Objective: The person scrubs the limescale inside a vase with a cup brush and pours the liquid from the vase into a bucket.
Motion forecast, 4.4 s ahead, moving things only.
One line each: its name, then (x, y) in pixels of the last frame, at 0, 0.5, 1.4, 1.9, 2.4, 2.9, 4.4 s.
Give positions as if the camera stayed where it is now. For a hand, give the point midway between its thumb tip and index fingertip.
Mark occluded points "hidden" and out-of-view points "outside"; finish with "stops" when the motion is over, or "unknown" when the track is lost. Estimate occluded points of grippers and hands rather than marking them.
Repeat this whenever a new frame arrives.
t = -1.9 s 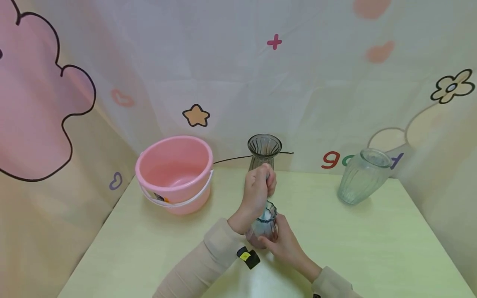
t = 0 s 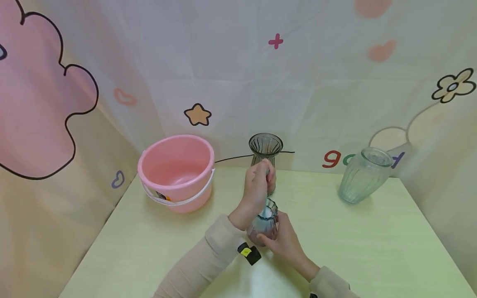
cup brush with teal handle and white sponge head: (266, 199) (268, 209) (268, 210) (266, 202) (268, 205) (269, 211) (265, 209)
left hand: (268, 169) (268, 178) (270, 179) (270, 170) (270, 174) (270, 181) (265, 179)

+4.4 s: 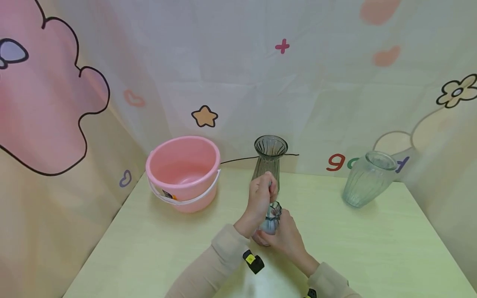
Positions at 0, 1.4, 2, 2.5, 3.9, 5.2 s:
left hand: (270, 180) (267, 169) (272, 179) (276, 179) (277, 184) (274, 173)

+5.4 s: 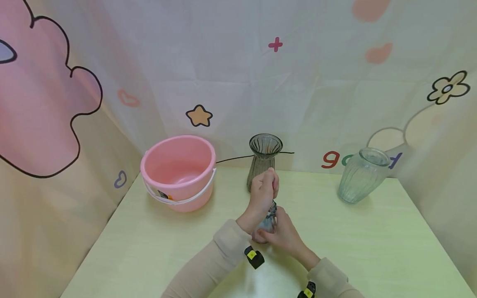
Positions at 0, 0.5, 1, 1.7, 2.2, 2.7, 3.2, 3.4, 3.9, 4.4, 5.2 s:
cup brush with teal handle and white sponge head: (271, 205) (269, 208) (268, 203) (263, 200) (264, 205) (262, 196) (261, 195) (264, 202) (264, 205) (264, 205) (263, 197)
left hand: (272, 177) (271, 178) (268, 173) (263, 171) (264, 175) (261, 167) (262, 166) (266, 172) (266, 177) (266, 176) (265, 169)

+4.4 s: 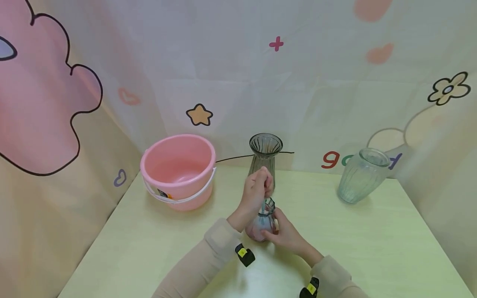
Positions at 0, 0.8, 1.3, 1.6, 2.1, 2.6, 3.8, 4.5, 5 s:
cup brush with teal handle and white sponge head: (264, 204) (262, 196) (267, 207) (263, 207) (261, 192) (263, 195) (263, 204) (261, 194) (264, 203)
left hand: (266, 176) (265, 169) (270, 179) (266, 178) (262, 164) (264, 166) (264, 175) (262, 164) (265, 173)

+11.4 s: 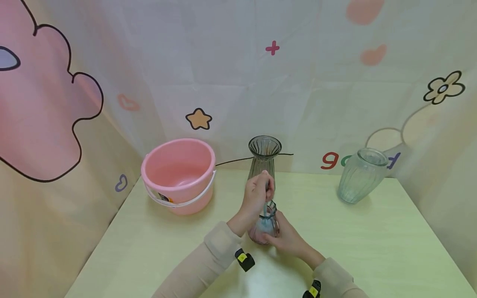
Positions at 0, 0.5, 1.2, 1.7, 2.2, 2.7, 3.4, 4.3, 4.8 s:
left hand: (269, 179) (271, 178) (269, 177) (271, 182) (268, 180) (265, 170) (275, 183) (268, 173) (268, 173)

